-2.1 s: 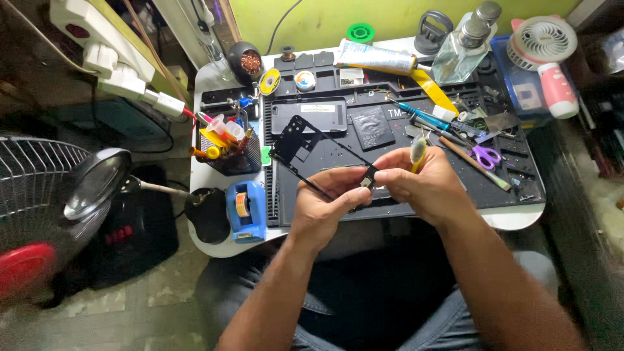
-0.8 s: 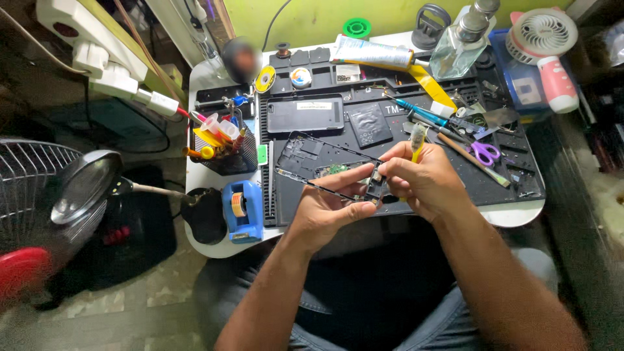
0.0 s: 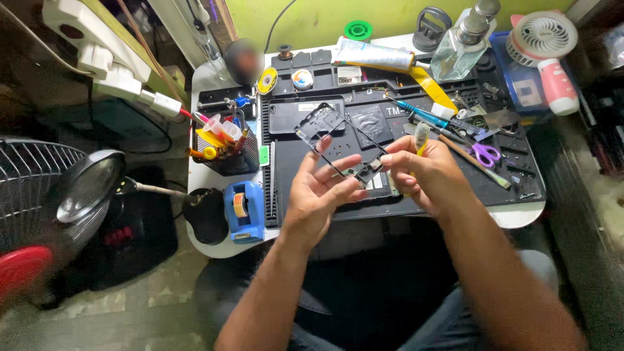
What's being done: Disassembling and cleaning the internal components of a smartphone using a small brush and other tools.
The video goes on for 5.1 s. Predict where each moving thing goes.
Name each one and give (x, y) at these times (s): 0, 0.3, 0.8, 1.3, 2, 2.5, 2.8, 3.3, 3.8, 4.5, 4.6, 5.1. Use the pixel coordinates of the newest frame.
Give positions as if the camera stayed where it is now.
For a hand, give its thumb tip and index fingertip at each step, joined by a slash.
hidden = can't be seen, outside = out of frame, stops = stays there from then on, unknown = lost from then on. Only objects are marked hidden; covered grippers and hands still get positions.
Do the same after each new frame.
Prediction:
black phone midframe: (341, 144) (346, 154) (361, 181) (344, 185) (346, 194) (352, 199) (352, 199) (347, 199) (356, 203) (347, 196) stops
small yellow brush: (421, 141) (416, 143) (417, 151) (401, 165) (341, 195) (353, 179) (353, 180) (347, 182) (393, 138) (392, 138) (373, 154) (354, 169)
left hand: (356, 182)/(331, 140) (349, 182)/(326, 140) (335, 172)/(351, 140) (320, 162)/(341, 150) (337, 166)/(360, 147) (337, 166)/(370, 171) (338, 167)/(367, 163) (341, 168)/(368, 171) (343, 172)/(373, 159) (329, 167)/(375, 168) (330, 167)/(373, 172) (333, 169)/(370, 174)
right hand: (384, 161)/(384, 152) (385, 158)/(383, 154) (380, 166)/(379, 157) (364, 182)/(373, 173) (347, 192)/(343, 194) (357, 175)/(358, 177) (356, 175)/(359, 178) (356, 175)/(351, 178) (397, 137)/(399, 136) (396, 137)/(398, 134) (376, 152)/(379, 146) (358, 167)/(357, 167)

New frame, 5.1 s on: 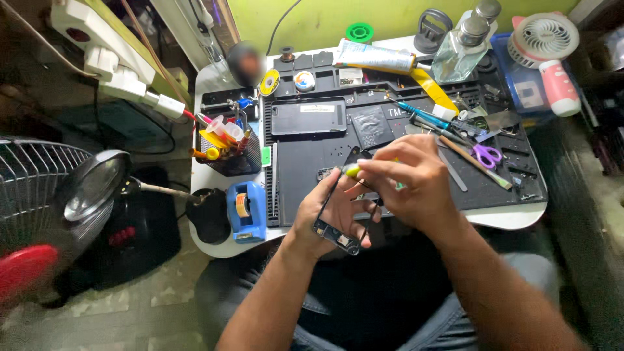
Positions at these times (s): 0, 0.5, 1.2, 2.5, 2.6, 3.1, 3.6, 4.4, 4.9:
black phone midframe: (348, 200) (334, 188) (337, 186) (329, 173) (333, 175) (337, 178) (324, 173) (320, 167) (317, 165)
small yellow brush: (355, 171) (402, 134) (390, 142) (330, 221) (336, 199) (340, 193) (392, 157) (387, 208) (365, 230)
left hand: (335, 170)/(371, 175) (317, 162)/(348, 163) (316, 163)/(352, 151) (302, 163)/(325, 143) (306, 164)/(328, 144) (310, 165)/(332, 146) (289, 160)/(320, 140) (284, 160)/(307, 140) (286, 161)/(300, 140)
right hand: (359, 168)/(358, 168) (406, 134)/(410, 134) (393, 138)/(395, 136) (332, 217)/(333, 219) (341, 196)/(341, 197) (347, 189)/(346, 193) (380, 162)/(370, 142) (343, 201)/(342, 187) (343, 200)/(339, 198)

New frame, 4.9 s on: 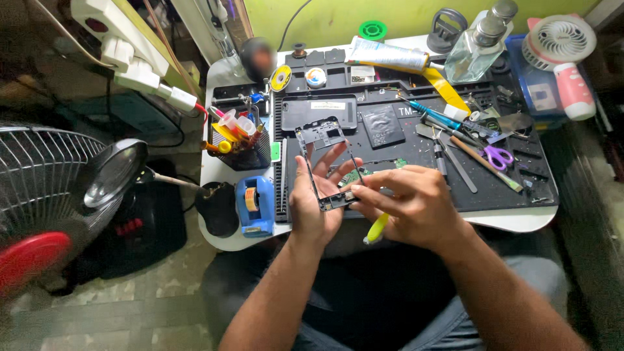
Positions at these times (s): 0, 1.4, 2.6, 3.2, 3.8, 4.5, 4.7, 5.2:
black phone midframe: (330, 163) (340, 141) (334, 141) (328, 141) (332, 143) (338, 140) (341, 140) (382, 129)
small yellow brush: (376, 228) (378, 218) (420, 177) (416, 178) (415, 178) (412, 174) (408, 173) (459, 134)
left hand: (297, 158)/(311, 138) (349, 188)/(314, 127) (353, 188)/(308, 131) (353, 189)/(293, 140) (357, 192)/(300, 143) (355, 185)/(310, 136) (356, 186)/(313, 135) (315, 152)/(312, 147)
right hand: (355, 198)/(352, 196) (359, 189)/(356, 187) (371, 182)/(372, 171) (363, 179)/(365, 168) (361, 180)/(365, 169) (365, 178)/(369, 170) (365, 177)/(369, 171) (421, 148)/(420, 142)

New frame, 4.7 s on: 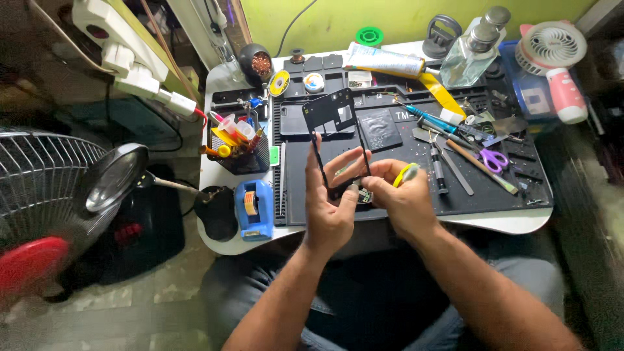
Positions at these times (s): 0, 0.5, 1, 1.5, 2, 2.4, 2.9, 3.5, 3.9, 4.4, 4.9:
black phone midframe: (338, 142) (379, 131) (345, 140) (327, 154) (318, 160) (319, 173) (320, 163) (325, 157) (328, 160) (327, 154) (327, 154)
small yellow brush: (405, 175) (454, 136) (411, 120) (392, 148) (346, 130) (363, 124) (385, 132) (399, 113) (394, 117) (414, 125) (401, 164)
dark phone back cover with white label: (312, 119) (312, 119) (312, 119) (312, 119) (313, 119) (326, 104) (352, 110) (313, 127) stops
flat black phone battery: (380, 132) (380, 132) (380, 132) (380, 132) (380, 132) (380, 132) (380, 132) (380, 132) (379, 133) (373, 140) (362, 177)
left hand: (354, 187)/(311, 137) (314, 155)/(310, 149) (315, 161)/(315, 169) (317, 163)/(308, 146) (301, 165)/(292, 147) (308, 172)/(305, 156) (308, 176)/(299, 147) (311, 167)/(297, 143) (317, 164)/(302, 147) (340, 164)/(333, 154) (362, 176)/(355, 191)
right hand: (363, 178)/(366, 173) (417, 150)/(417, 144) (386, 135)/(384, 133) (361, 174)/(362, 166) (351, 134)/(346, 128) (370, 117)/(365, 119) (396, 128)/(387, 128) (394, 119)/(394, 111) (370, 148)/(400, 132) (380, 137)/(383, 142) (361, 172)/(362, 174)

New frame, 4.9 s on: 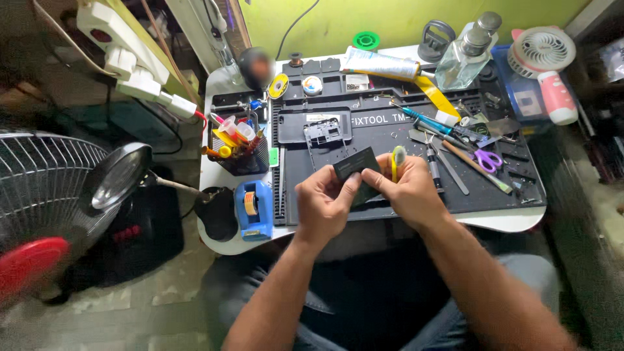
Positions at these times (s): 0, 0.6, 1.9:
small yellow brush: (397, 163) (402, 165) (395, 148)
left hand: (358, 174)/(352, 189) (359, 172)/(357, 183) (344, 182)/(345, 175)
right hand: (358, 171)/(359, 173) (362, 168)/(366, 179) (362, 146)/(361, 152)

